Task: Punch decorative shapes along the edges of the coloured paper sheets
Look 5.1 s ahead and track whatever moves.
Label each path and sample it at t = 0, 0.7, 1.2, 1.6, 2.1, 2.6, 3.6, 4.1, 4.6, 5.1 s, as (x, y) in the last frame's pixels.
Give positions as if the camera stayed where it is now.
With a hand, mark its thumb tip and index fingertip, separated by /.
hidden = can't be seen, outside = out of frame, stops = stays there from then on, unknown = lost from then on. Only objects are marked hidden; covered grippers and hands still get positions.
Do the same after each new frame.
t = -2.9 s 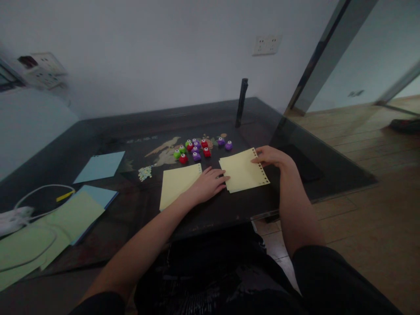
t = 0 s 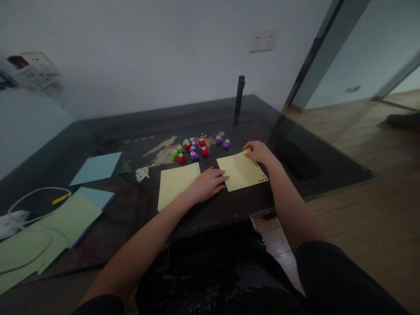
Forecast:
yellow loose-leaf paper sheet: (177, 184) (177, 184) (177, 184) (177, 184) (177, 184) (177, 184) (177, 184) (173, 188) (172, 188) (169, 178)
right hand: (247, 155)/(243, 151) (247, 155)/(244, 152) (247, 155)/(244, 151) (247, 147)/(245, 145) (197, 165)/(197, 164) (193, 173)/(194, 164) (195, 173)/(194, 165) (195, 166)/(195, 166) (193, 162)/(191, 162) (191, 170)/(196, 171)

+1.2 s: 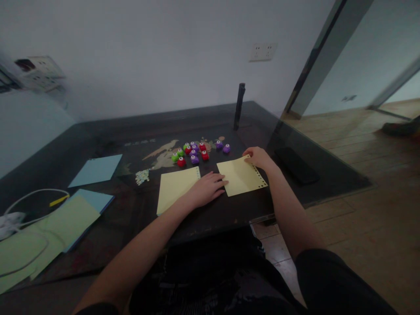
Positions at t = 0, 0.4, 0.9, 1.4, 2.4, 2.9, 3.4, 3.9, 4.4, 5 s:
yellow loose-leaf paper sheet: (177, 187) (177, 187) (177, 187) (177, 187) (177, 187) (176, 191) (176, 191) (174, 181) (181, 158) (180, 158)
right hand: (247, 160)/(244, 156) (247, 152)/(245, 150) (198, 169)/(198, 168) (193, 177)/(194, 168) (195, 177)/(195, 169) (195, 170)/(196, 170) (194, 166)/(191, 166) (192, 174)/(197, 175) (200, 157)/(201, 156) (201, 153)/(201, 156)

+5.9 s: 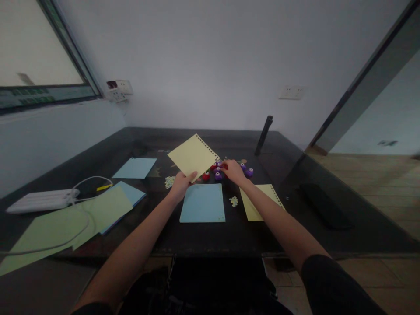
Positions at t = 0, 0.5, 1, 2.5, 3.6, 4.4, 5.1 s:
yellow loose-leaf paper sheet: (194, 157) (193, 156) (195, 157) (216, 166) stops
purple craft punch: (218, 170) (218, 170) (219, 169) (236, 186) stops
left hand: (197, 172)/(197, 170) (196, 172)/(197, 169) (198, 174)/(198, 171) (216, 185)/(216, 186) stops
right hand: (222, 168)/(221, 167) (219, 172)/(216, 167) (216, 172)/(216, 169) (237, 187)/(237, 181) stops

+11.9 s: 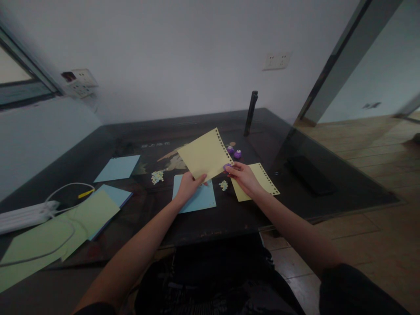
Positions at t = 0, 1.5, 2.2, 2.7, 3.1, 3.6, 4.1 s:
yellow loose-leaf paper sheet: (206, 155) (204, 153) (200, 150) (200, 151) (200, 151) (196, 152) (196, 152)
purple craft punch: (227, 167) (223, 170) (226, 170) (224, 175) (225, 173) (237, 161) (231, 156)
left hand: (206, 175)/(206, 181) (205, 174)/(206, 181) (202, 171)/(203, 179) (202, 172)/(203, 177) (203, 172)/(203, 177) (198, 168)/(201, 171) (197, 166)/(201, 171)
right hand: (226, 168)/(226, 166) (223, 171)/(222, 169) (229, 163)/(223, 172) (222, 172)/(224, 176) (225, 168)/(226, 173) (232, 162)/(232, 157) (230, 158)/(231, 157)

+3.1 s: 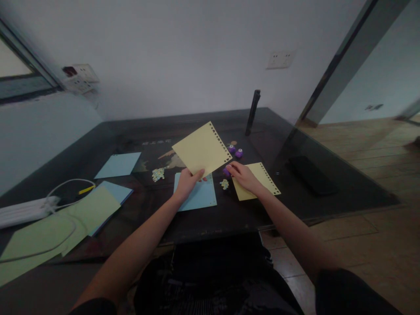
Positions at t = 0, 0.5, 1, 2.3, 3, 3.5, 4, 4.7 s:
yellow loose-leaf paper sheet: (202, 150) (198, 150) (198, 150) (221, 166) (247, 171) (256, 181) stops
purple craft punch: (226, 171) (239, 160) (233, 155) hidden hidden (232, 156) stops
left hand: (205, 170)/(205, 176) (200, 166)/(203, 170) (198, 164)/(202, 170) (216, 179)/(215, 184) (228, 169)/(224, 157) (236, 177)/(238, 173) stops
right hand: (227, 167)/(227, 172) (234, 161)/(234, 156) (232, 157)/(233, 156) (234, 165)/(235, 163) (260, 169)/(261, 165) (269, 178)/(267, 170) stops

